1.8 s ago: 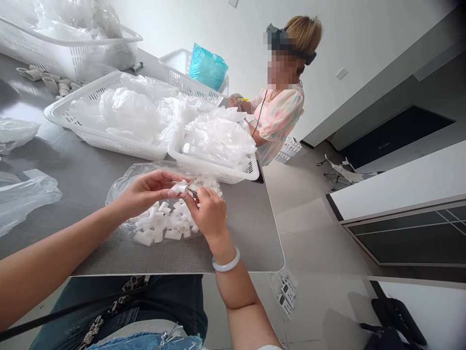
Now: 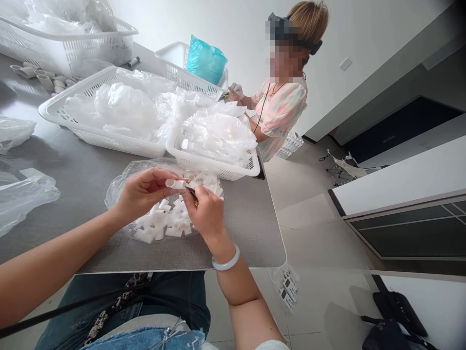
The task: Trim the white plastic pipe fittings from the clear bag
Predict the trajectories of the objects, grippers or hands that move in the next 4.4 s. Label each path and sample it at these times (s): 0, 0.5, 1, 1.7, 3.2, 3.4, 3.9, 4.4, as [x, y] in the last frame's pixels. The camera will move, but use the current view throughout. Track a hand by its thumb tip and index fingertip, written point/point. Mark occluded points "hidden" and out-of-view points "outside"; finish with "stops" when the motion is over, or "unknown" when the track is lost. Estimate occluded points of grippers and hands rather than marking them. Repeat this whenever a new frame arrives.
yellow and black utility knife: [194, 194] [195, 193] [197, 196] [205, 191] [193, 196] stops
left hand: [178, 193]/[177, 183] [176, 190]/[176, 184] [179, 195]/[181, 187] [174, 181]/[182, 179] [179, 182]/[181, 194] [179, 180]/[184, 191] [179, 181]/[186, 187] [178, 178]/[184, 184]
right hand: [181, 191]/[191, 203] [183, 188]/[193, 202] [184, 187]/[191, 207] [193, 182]/[196, 199] [176, 195]/[194, 203] [174, 197]/[192, 200] [178, 193]/[192, 202] [173, 196]/[188, 197]

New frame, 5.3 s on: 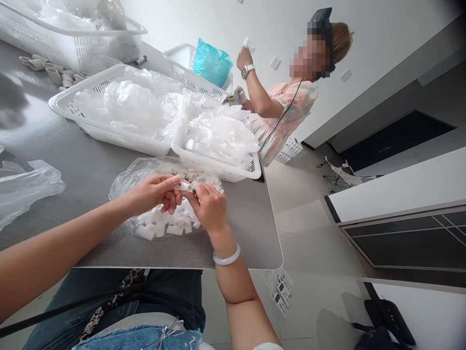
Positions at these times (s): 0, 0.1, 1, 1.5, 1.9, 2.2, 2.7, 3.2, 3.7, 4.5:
left hand: [185, 178]/[181, 192] [184, 177]/[180, 192] [184, 179]/[171, 208] [180, 174]/[164, 208] [183, 179]/[184, 198] [184, 198]/[196, 192] unknown

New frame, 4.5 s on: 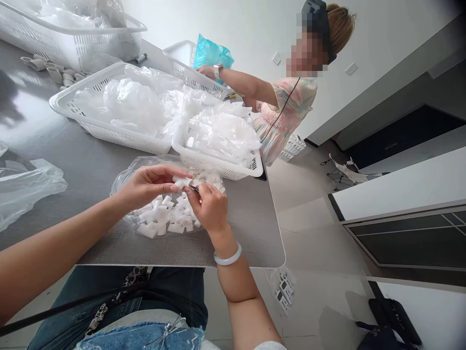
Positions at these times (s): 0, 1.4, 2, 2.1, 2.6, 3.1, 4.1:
yellow and black utility knife: [196, 192] [194, 193] [195, 193] [195, 192] [202, 222] [200, 193] [196, 233]
right hand: [182, 189]/[195, 199] [178, 189]/[193, 201] [179, 189]/[191, 202] [178, 188]/[191, 202] [189, 182]/[193, 204] [184, 186]/[196, 200] [172, 193]/[182, 206]

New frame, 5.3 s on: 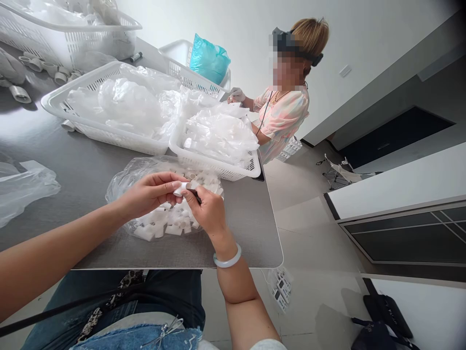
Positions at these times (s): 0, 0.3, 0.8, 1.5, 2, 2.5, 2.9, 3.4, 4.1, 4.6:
yellow and black utility knife: [197, 195] [197, 192] [196, 193] [191, 193] [196, 191] [198, 193] [196, 195] [238, 216] [233, 214] [233, 214]
white plastic pipe fitting: [181, 190] [181, 187] [182, 184] [181, 184] [183, 188] [182, 187] [180, 190] [177, 181] [168, 180] [165, 168]
left hand: [181, 186]/[186, 183] [179, 185]/[186, 184] [185, 184]/[180, 195] [181, 180]/[178, 197] [182, 188]/[189, 189] [184, 190]/[180, 196] [180, 185]/[175, 200] [176, 178]/[188, 179] [168, 170]/[175, 173] [176, 164]/[174, 167]
right hand: [182, 190]/[192, 205] [186, 191]/[193, 200] [181, 192]/[193, 200] [180, 191]/[191, 203] [182, 191]/[193, 198] [179, 191]/[193, 199] [174, 194]/[190, 203] [212, 183]/[212, 189] [184, 181]/[173, 179] [193, 164]/[184, 152]

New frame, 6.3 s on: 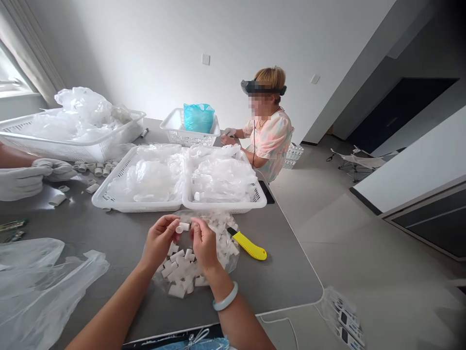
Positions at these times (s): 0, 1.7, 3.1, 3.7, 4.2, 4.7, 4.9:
small clear plastic bag: hidden [171, 162] [193, 227] [201, 251] [224, 148] [220, 164] [220, 174]
left hand: [181, 221]/[179, 224] [167, 163]/[165, 158] [173, 259]/[172, 264] [182, 243]/[178, 250] [209, 144]/[218, 143] [215, 165]/[214, 158] [203, 188]/[207, 180]
right hand: [192, 223]/[183, 224] [174, 160]/[175, 161] [193, 243]/[185, 230] [214, 257]/[218, 244] [232, 149]/[226, 145] [219, 165]/[218, 161] [218, 186]/[209, 183]

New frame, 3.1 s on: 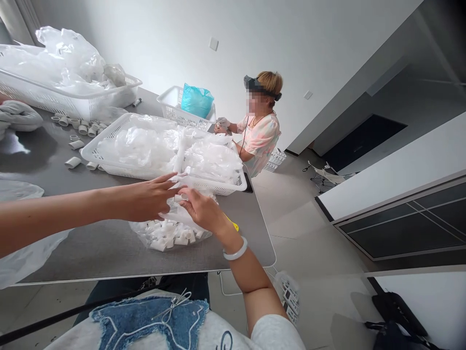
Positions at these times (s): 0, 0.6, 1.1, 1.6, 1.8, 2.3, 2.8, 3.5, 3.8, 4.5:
small clear plastic bag: [182, 191] [186, 209] [218, 133] [212, 147] [212, 153] hidden hidden hidden hidden hidden
left hand: [157, 219]/[157, 221] [170, 202]/[165, 208] [205, 126]/[214, 127] [207, 148]/[207, 141] [194, 164]/[198, 159] [168, 219]/[170, 219] [174, 215]/[175, 215] [181, 206]/[183, 202] [184, 209]/[187, 206] [183, 205]/[184, 202]
right hand: [180, 204]/[174, 193] [196, 218]/[200, 211] [226, 136]/[220, 131] [210, 149]/[210, 145] [208, 163]/[201, 160] [192, 211]/[187, 215] [185, 221]/[192, 231] [199, 213]/[188, 218] [186, 218]/[177, 224] [193, 217]/[183, 222]

